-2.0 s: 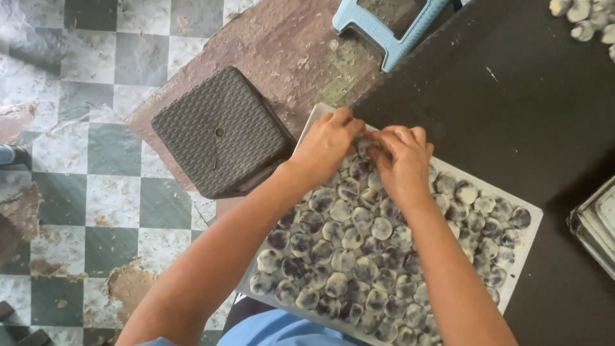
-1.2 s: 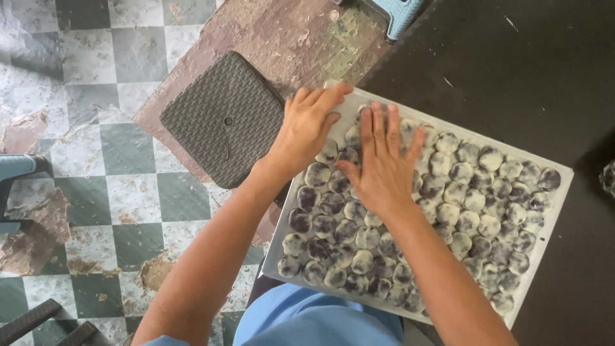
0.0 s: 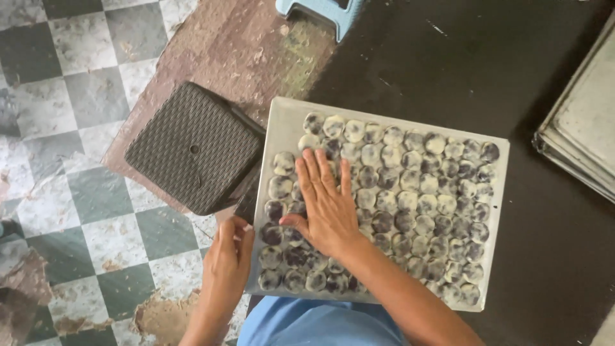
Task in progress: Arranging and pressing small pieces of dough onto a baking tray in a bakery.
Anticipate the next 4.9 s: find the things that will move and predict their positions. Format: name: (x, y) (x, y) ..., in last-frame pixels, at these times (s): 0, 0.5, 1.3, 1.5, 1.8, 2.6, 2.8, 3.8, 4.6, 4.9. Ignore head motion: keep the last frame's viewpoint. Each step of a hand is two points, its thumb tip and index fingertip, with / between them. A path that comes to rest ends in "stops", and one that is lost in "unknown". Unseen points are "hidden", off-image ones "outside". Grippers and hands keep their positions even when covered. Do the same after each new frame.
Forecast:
purple and cream dough piece: hidden hidden outside (502, 10) (495, 54) (298, 113) (294, 53) stops
darker purple and cream dough piece: hidden hidden hidden hidden outside (248, 143) (286, 133) hidden hidden hidden
left hand: (249, 233)/(245, 232) (251, 215)/(246, 210) unknown
right hand: (278, 220)/(298, 160) (468, 71)/(462, 66) outside (511, 10)/(522, 1) (495, 53)/(508, 39) (294, 121)/(290, 106) (318, 110)/(306, 94) (259, 173)/(276, 116) unknown

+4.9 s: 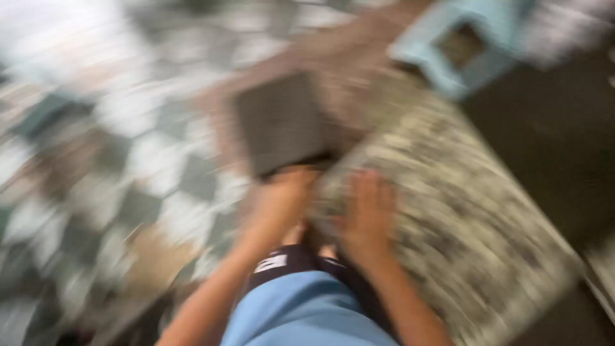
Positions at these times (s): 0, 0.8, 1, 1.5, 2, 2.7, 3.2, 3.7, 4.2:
metal baking tray filled with dough rounds: (442, 226) (411, 183) (401, 162) stops
left hand: (310, 203)/(313, 177) (308, 139)/(313, 131) (302, 102)/(302, 98) (324, 219)/(361, 221) (378, 292)/(411, 262) (411, 259)/(447, 235) (436, 237)/(468, 212) (463, 220)/(494, 195) (450, 185)/(480, 147)
right hand: (328, 215)/(355, 174) (465, 316)/(466, 310) (432, 304)/(440, 296) (374, 292)/(414, 283) (371, 277)/(424, 267) (400, 249)/(453, 238) (425, 226)/(478, 215) (449, 205)/(498, 195) (473, 195)/(520, 192)

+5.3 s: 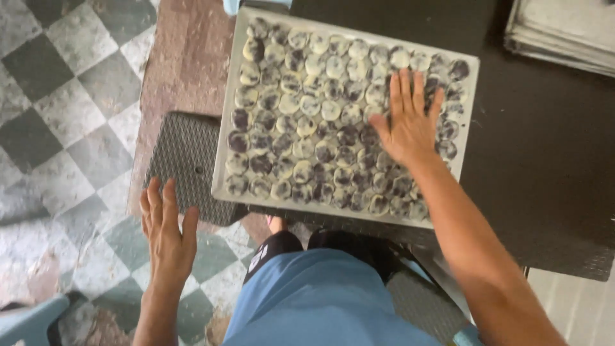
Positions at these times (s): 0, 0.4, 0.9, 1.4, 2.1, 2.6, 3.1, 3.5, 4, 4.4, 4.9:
left hand: (192, 211)/(172, 182) (200, 186)/(182, 156) (320, 241)/(329, 203) (318, 206)/(325, 181) (322, 231)/(330, 204) (332, 221)/(331, 177) (338, 179)/(338, 136) (340, 151)/(342, 107) (349, 114)/(351, 73) (330, 104)/(334, 61) (220, 156)/(215, 136)
right hand: (367, 118)/(396, 77) (360, 180)/(392, 137) (305, 246)/(335, 200) (327, 206)/(334, 186) (316, 242)/(344, 201) (313, 222)/(342, 176) (317, 184)/(345, 137) (321, 152)/(349, 104) (329, 120)/(358, 72) (343, 95)/(374, 51) (317, 85)/(347, 39)

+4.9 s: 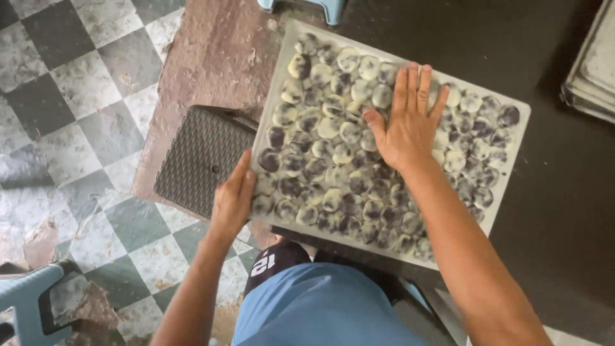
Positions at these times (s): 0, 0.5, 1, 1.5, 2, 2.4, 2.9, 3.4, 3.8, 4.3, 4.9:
metal baking tray filled with dough rounds: (382, 149) (380, 144) (374, 141) (367, 142) (369, 156) (371, 146) (376, 159) (382, 149) (381, 155) (375, 158) (366, 160)
left hand: (248, 171)/(245, 147) (247, 170)/(250, 146) (248, 170)/(251, 145) (245, 171)/(249, 146) (237, 172)/(251, 148) (206, 166)/(257, 149) (234, 168)/(267, 158) (259, 165)/(274, 164) (258, 167)/(264, 178) (258, 167)/(263, 174) (248, 162)/(249, 158)
right hand: (361, 111)/(400, 68) (327, 103)/(365, 58) (292, 89)/(328, 43) (266, 86)/(300, 36) (243, 123)/(278, 72) (229, 178)/(259, 126) (256, 196)/(293, 144) (316, 196)/(355, 156) (370, 197)/(413, 164) (454, 141)/(503, 109) outside

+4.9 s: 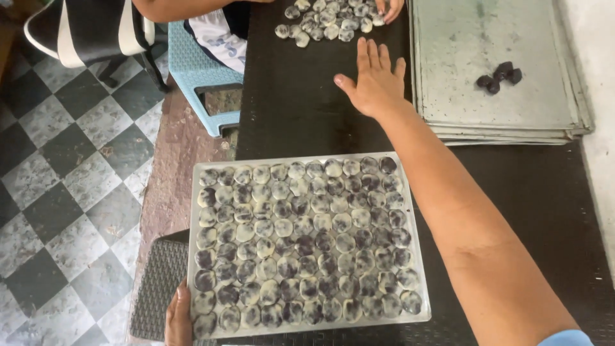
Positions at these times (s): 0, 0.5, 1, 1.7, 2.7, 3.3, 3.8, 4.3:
metal baking tray filled with dough rounds: (306, 240) (296, 240) (293, 235) (298, 246) (305, 232) (304, 231) (298, 238) (302, 233)
left hand: (181, 284)/(192, 277) (187, 283)/(201, 285) (188, 280)/(199, 298) (183, 282)/(202, 296) (190, 286)/(203, 283) (194, 286)/(203, 279) (192, 287)/(210, 287) (195, 281)/(205, 270)
right hand: (338, 75)/(362, 41) (327, 262)/(350, 214) (357, 286)/(378, 237) (366, 227)/(389, 187) (330, 209)/(344, 166) (334, 305)/(344, 250) (317, 323)/(335, 272) (280, 341)/(298, 285)

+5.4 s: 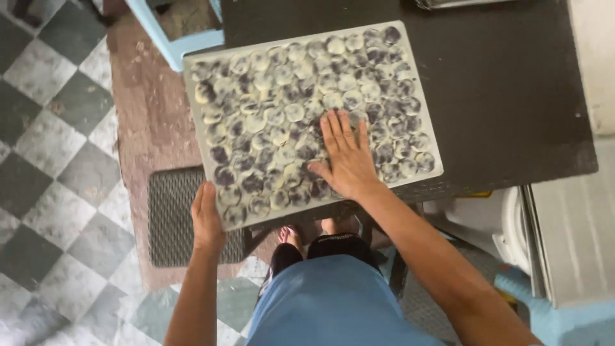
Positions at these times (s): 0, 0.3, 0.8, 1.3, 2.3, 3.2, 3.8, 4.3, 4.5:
metal baking tray filled with dough rounds: (312, 123) (322, 123) (325, 108) (325, 113) (329, 105) (325, 107) (303, 117) (283, 125) (283, 125)
left hand: (209, 188)/(225, 184) (211, 188)/(218, 201) (214, 185)/(218, 186) (212, 185)/(219, 194) (223, 173)/(222, 172) (217, 178)/(218, 173) (201, 193)/(207, 181) (237, 228)/(222, 207) (240, 227)/(222, 207)
right hand: (302, 172)/(317, 123) (332, 156)/(348, 112) (382, 150)/(405, 108) (387, 111)/(406, 67) (344, 84)/(353, 36) (268, 119)/(267, 71) (234, 205)/(228, 151) (259, 205)/(254, 165) (260, 201)/(255, 163)

